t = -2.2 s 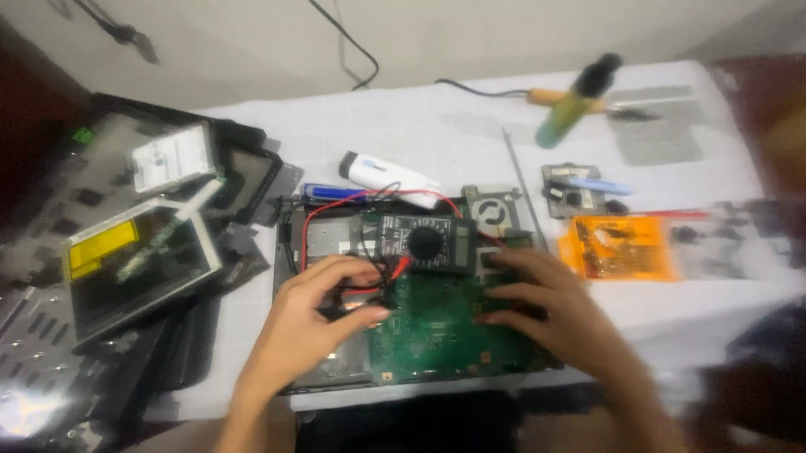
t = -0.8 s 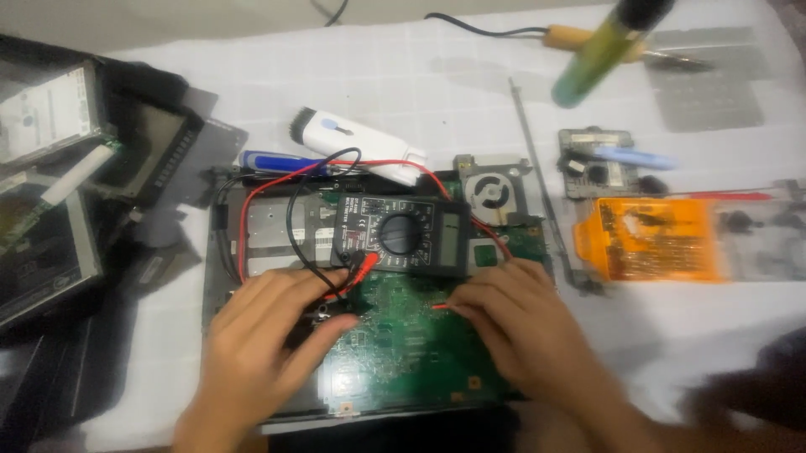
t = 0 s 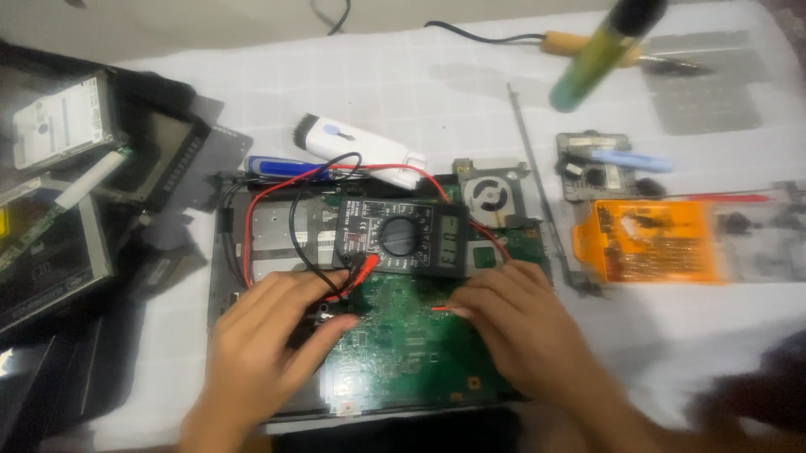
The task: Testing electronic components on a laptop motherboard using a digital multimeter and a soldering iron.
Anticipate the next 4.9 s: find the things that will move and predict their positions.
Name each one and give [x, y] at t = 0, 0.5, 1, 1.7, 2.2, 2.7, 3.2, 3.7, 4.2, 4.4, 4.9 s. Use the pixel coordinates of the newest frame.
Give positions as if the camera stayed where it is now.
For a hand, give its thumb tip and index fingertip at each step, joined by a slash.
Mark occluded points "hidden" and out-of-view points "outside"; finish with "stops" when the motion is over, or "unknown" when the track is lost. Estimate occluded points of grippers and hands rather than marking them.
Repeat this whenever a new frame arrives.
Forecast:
red multimeter probe: [445, 308] [443, 308] [540, 258] [488, 279] [479, 283] [477, 283] [478, 277] [473, 281] [473, 280] [478, 280] [481, 315]
black multimeter probe: [312, 315] [312, 315] [312, 314] [318, 309] [318, 311] [318, 310] [319, 309] [318, 310] [319, 311] [307, 315] [333, 333]
left hand: [357, 322]/[339, 280] [357, 322]/[339, 281] [356, 322]/[338, 285] [359, 324]/[341, 281] [358, 323]/[341, 283] [359, 323]/[342, 282] [360, 323]/[343, 282] [359, 322]/[341, 281] [360, 320]/[341, 281] [361, 348]/[306, 268] [468, 335]/[469, 314]
right hand: [462, 308]/[454, 304] [461, 308]/[453, 304] [560, 263]/[546, 269] [495, 288]/[493, 278] [484, 290]/[486, 279] [489, 288]/[483, 279] [515, 293]/[483, 276] [508, 300]/[478, 271] [511, 293]/[479, 272] [514, 291]/[486, 276] [496, 318]/[487, 309]

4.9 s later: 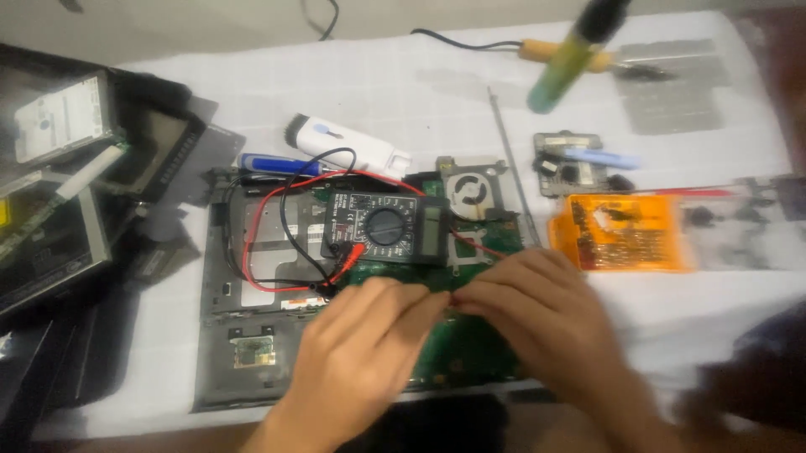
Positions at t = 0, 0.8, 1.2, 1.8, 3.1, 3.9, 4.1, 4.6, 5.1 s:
red multimeter probe: [456, 301] [491, 265] [484, 251] [483, 264] [477, 263] stops
black multimeter probe: [315, 319] [364, 349] [278, 289] [284, 284] [293, 278] [290, 278] [288, 279] [291, 277] [292, 271]
left hand: [440, 316]/[442, 298] [392, 346]/[387, 315] [271, 280]/[263, 264] [271, 281]/[264, 262] [275, 282]/[269, 261] [285, 287]/[284, 265] stops
right hand: [469, 303]/[462, 296] [469, 273]/[468, 281] [457, 258]/[461, 250] [462, 271]/[452, 264] stops

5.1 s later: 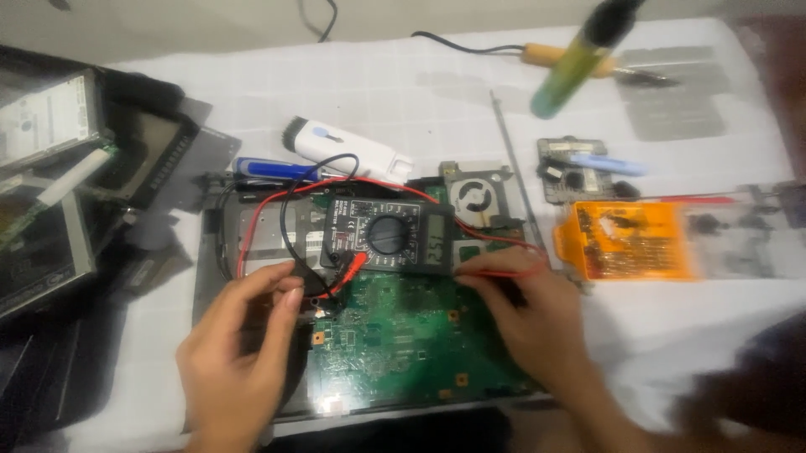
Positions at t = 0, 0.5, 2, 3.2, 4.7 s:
red multimeter probe: [486, 273] [488, 274] [482, 290] stops
right hand: [466, 278]/[465, 271] [466, 278]/[468, 270] [464, 292]/[464, 286] stops

